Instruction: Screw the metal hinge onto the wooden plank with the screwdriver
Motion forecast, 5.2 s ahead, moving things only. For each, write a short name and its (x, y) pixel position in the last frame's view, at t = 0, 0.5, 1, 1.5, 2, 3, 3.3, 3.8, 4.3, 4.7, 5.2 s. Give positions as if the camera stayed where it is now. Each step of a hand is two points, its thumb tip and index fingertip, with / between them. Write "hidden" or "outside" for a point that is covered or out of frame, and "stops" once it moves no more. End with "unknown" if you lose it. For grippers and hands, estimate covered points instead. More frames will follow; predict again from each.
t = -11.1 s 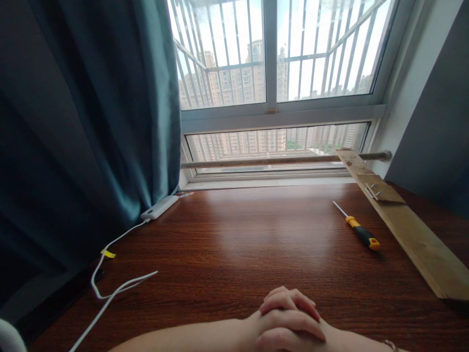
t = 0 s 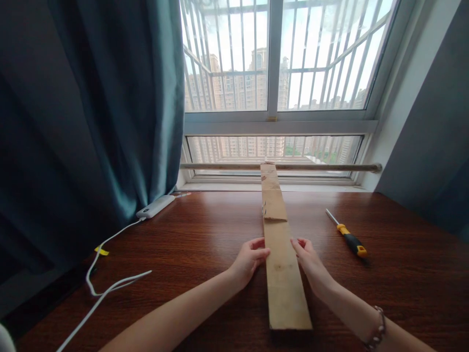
yellow and black screwdriver: (349, 238) (349, 237) (330, 216) (305, 186) (307, 175) (302, 182) (297, 187) (295, 188) (292, 187) stops
small wooden flap with metal hinge: (274, 205) (275, 205) (276, 206) (275, 205) (258, 202) (250, 209) stops
left hand: (273, 251)/(274, 240) (265, 237)/(256, 223) (277, 223)/(278, 195) (278, 221)/(276, 196) (260, 211)/(259, 191) (260, 212)/(259, 208) stops

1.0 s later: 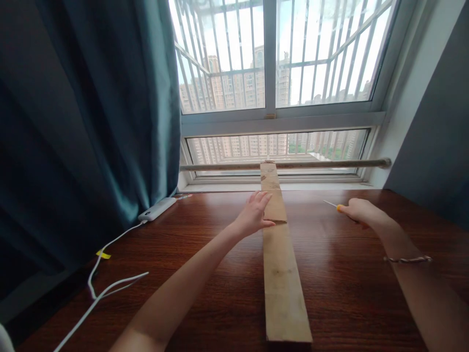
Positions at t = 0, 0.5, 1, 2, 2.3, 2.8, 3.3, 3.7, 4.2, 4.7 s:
yellow and black screwdriver: (332, 217) (302, 186) (303, 174) (299, 181) (294, 187) (292, 188) (288, 187) (288, 188) stops
small wooden flap with metal hinge: (274, 207) (274, 206) (255, 204) (248, 210) stops
left hand: (275, 225)/(275, 195) (276, 222)/(274, 197) (257, 212)/(256, 192) (258, 213)/(257, 209) stops

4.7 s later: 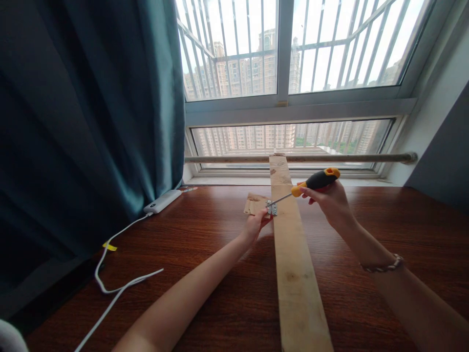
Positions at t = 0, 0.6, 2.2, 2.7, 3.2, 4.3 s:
yellow and black screwdriver: (306, 186) (310, 182) hidden hidden (365, 185) (313, 193)
left hand: (268, 209)/(270, 206) (268, 209)/(271, 206) (269, 209)/(269, 206) (269, 209)/(270, 206) (269, 209)/(271, 216) (268, 208)/(271, 220)

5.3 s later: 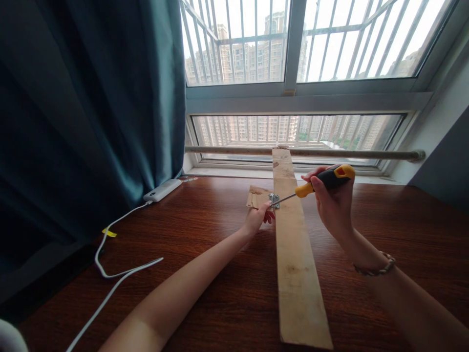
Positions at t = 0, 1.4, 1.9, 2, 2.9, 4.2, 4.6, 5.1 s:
yellow and black screwdriver: (314, 185) (316, 182) (315, 183) (314, 182) (311, 178) (320, 177) (316, 176) (313, 178)
right hand: (313, 179)/(327, 172) (315, 171)/(318, 175) (309, 179)/(319, 177) (309, 177)/(322, 174) (316, 183)/(319, 166) (318, 174)/(332, 167) (315, 174)/(328, 166) (312, 179)/(329, 169)

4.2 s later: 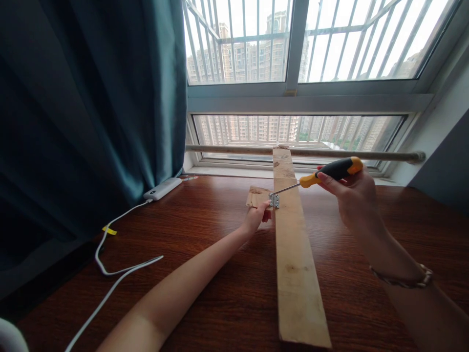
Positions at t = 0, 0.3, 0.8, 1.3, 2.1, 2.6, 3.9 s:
yellow and black screwdriver: (320, 177) (316, 177) (313, 179) (311, 179) (315, 180) (311, 180) (315, 182)
right hand: (318, 174)/(332, 167) (315, 175)/(328, 167) (312, 179)/(329, 170) (317, 173)/(326, 171) (316, 174)/(334, 168) (319, 181)/(333, 164) (323, 181)/(340, 161)

